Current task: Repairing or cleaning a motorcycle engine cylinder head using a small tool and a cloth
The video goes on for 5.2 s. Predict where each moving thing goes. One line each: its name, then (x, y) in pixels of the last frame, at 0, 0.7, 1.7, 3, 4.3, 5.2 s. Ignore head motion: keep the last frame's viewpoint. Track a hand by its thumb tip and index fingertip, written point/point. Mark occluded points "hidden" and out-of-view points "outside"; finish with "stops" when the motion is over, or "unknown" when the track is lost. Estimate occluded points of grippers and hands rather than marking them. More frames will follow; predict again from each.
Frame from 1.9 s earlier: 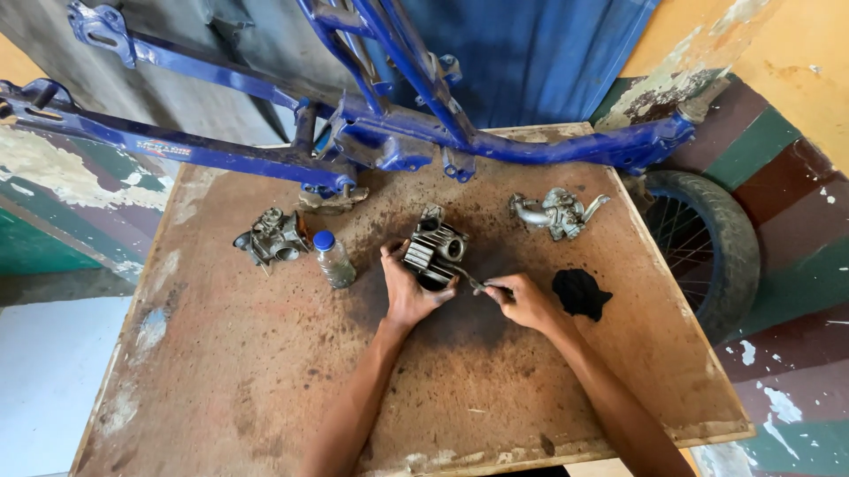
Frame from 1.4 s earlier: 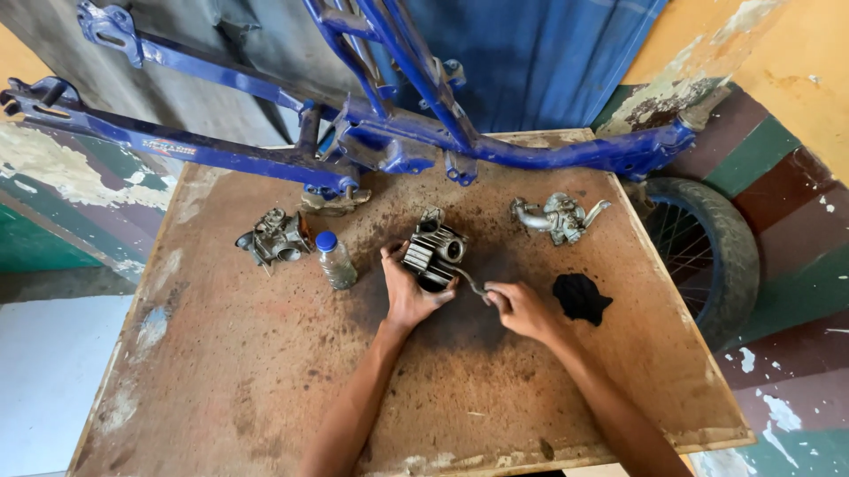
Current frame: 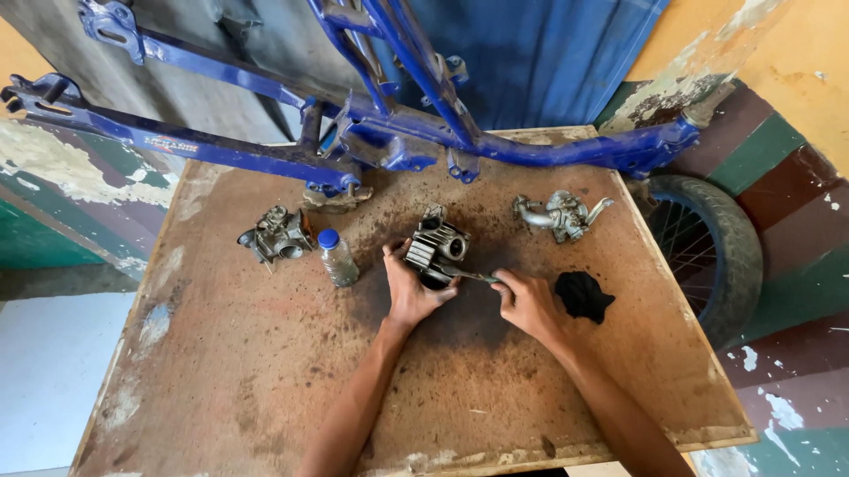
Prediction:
small cleaning brush: (472, 276) (474, 277) (482, 266) (489, 263) (488, 255) (477, 248)
clear plastic bottle with blue cap: (338, 260) (338, 260) (338, 260) (382, 225) (364, 253) (356, 254)
left hand: (461, 282)/(410, 243) (458, 282)/(410, 243) (465, 278)/(415, 251) (392, 245)/(415, 225) (381, 259)/(354, 234) (453, 279)/(406, 221)
right hand: (495, 284)/(492, 279) (498, 284)/(495, 277) (504, 272)/(500, 271) (504, 271)/(501, 266) (500, 269)/(499, 264) (495, 256)/(492, 251)

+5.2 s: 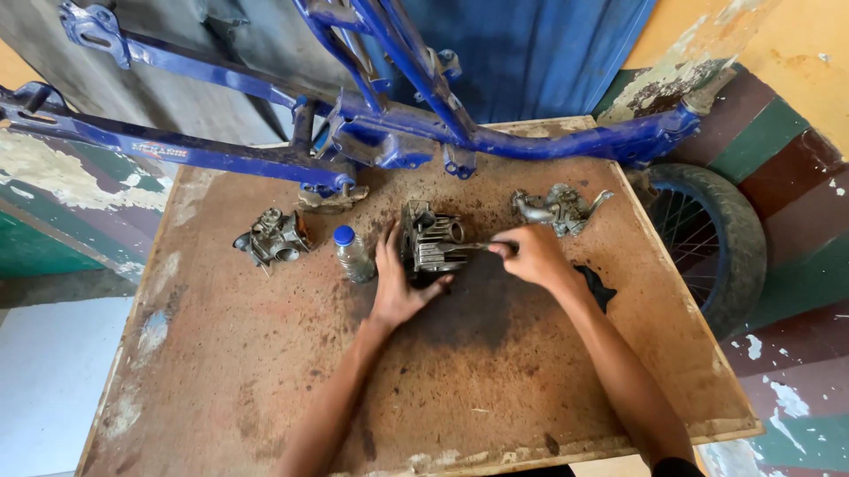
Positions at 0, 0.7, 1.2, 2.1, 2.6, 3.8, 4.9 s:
small cleaning brush: (475, 245) (464, 252) (474, 252) (476, 252) (463, 260) (469, 258) (474, 253)
right hand: (494, 252)/(491, 248) (480, 261)/(476, 255) (499, 260)/(494, 253) (503, 261)/(497, 252) (486, 268)/(481, 255) (491, 271)/(489, 260) (498, 263)/(495, 258)

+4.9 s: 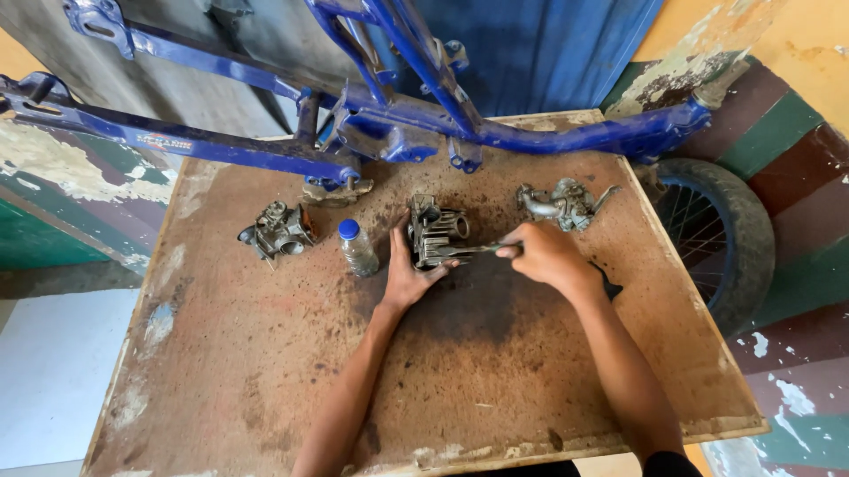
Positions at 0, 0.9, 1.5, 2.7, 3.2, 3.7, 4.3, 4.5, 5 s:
right hand: (504, 257)/(501, 253) (513, 255)/(511, 248) (487, 265)/(484, 257) (498, 256)/(495, 246) (482, 259)/(482, 251) (485, 259)/(483, 253) (505, 255)/(503, 247) (485, 260)/(486, 252) (490, 259)/(487, 254)

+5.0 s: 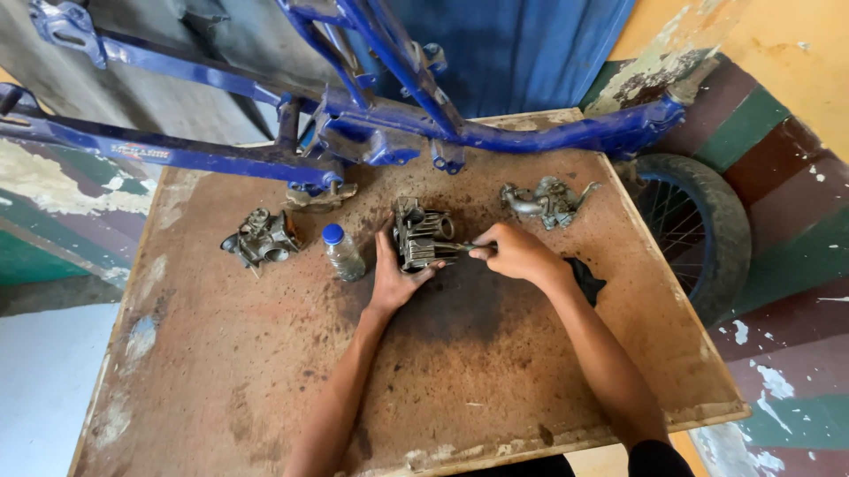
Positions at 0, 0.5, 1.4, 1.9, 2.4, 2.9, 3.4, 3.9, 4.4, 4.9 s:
small cleaning brush: (460, 246) (460, 248) (461, 246) (487, 220) (503, 237) stops
black cloth: (586, 280) (586, 280) (586, 280) (586, 280) (571, 266) (540, 269) (476, 296) (457, 299) (447, 314) (487, 294)
left hand: (446, 267)/(397, 215) (445, 267)/(398, 216) (445, 268)/(397, 214) (447, 267)/(400, 214) (448, 265)/(400, 216) (460, 262)/(390, 227) (490, 305)/(472, 295) (430, 264)/(429, 261) (446, 276)/(435, 249) (450, 328)/(446, 324)
right hand: (475, 259)/(473, 254) (481, 260)/(479, 253) (488, 258)/(484, 249) (511, 240)/(511, 232) (562, 268)/(572, 255) (537, 247)/(533, 250) (480, 260)/(471, 289) (486, 279)/(484, 284) (489, 308)/(486, 300) (530, 260)/(523, 246)

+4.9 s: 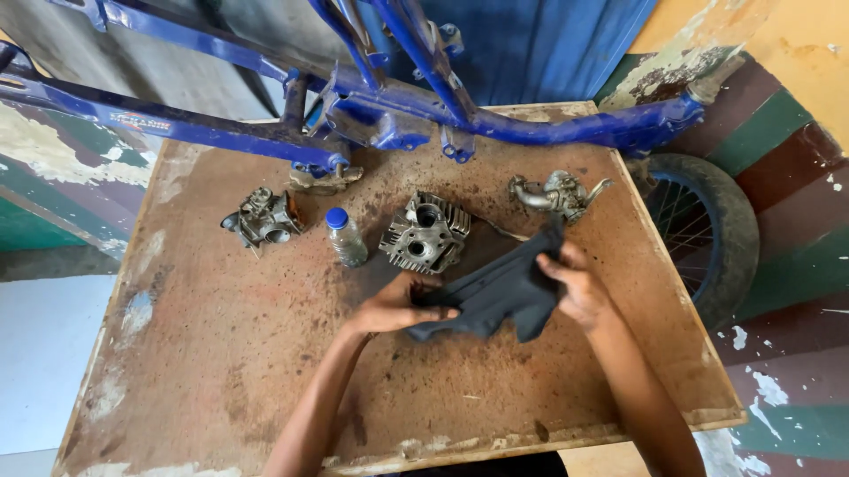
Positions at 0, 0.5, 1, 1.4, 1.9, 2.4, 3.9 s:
black cloth: (497, 294) (487, 294) (479, 313) (475, 310) (490, 302) (495, 305) (498, 276)
left hand: (450, 322)/(447, 317) (434, 254)/(442, 258) (480, 262)/(477, 279) (468, 254)/(465, 276) (484, 278)/(482, 288) (455, 268)/(405, 233) (461, 261)/(405, 219)
right hand: (535, 256)/(529, 242) (541, 287)/(534, 263) (486, 288)/(484, 269) (480, 284)/(476, 280) (517, 247)/(510, 244) (488, 254)/(485, 235) (468, 215)/(469, 210)

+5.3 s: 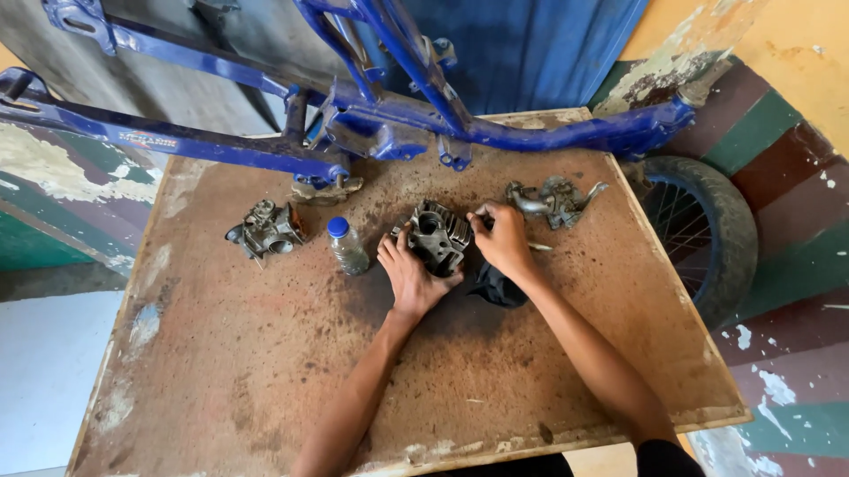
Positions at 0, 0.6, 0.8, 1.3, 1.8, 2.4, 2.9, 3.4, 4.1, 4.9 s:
finned metal cylinder head: (435, 237) (431, 238) (434, 238) (428, 238) (430, 240) (437, 247) (434, 253) (426, 256) stops
black cloth: (497, 282) (475, 285) (490, 288) (469, 279) (483, 278) (492, 279) (491, 280) (492, 274) (483, 285) (482, 286)
left hand: (461, 271)/(409, 226) (464, 273)/(408, 223) (464, 271)/(408, 225) (464, 275)/(394, 224) (451, 284)/(393, 234) (443, 293)/(393, 224) (441, 289)/(387, 239) stops
right hand: (470, 218)/(471, 222) (464, 241)/(463, 245) (462, 226)/(463, 231) (455, 224)/(460, 226) (459, 217)/(456, 213) (481, 227)/(473, 228) (498, 241)/(484, 235) (461, 223)/(462, 218) (458, 237)/(462, 235) (463, 243)/(465, 242)

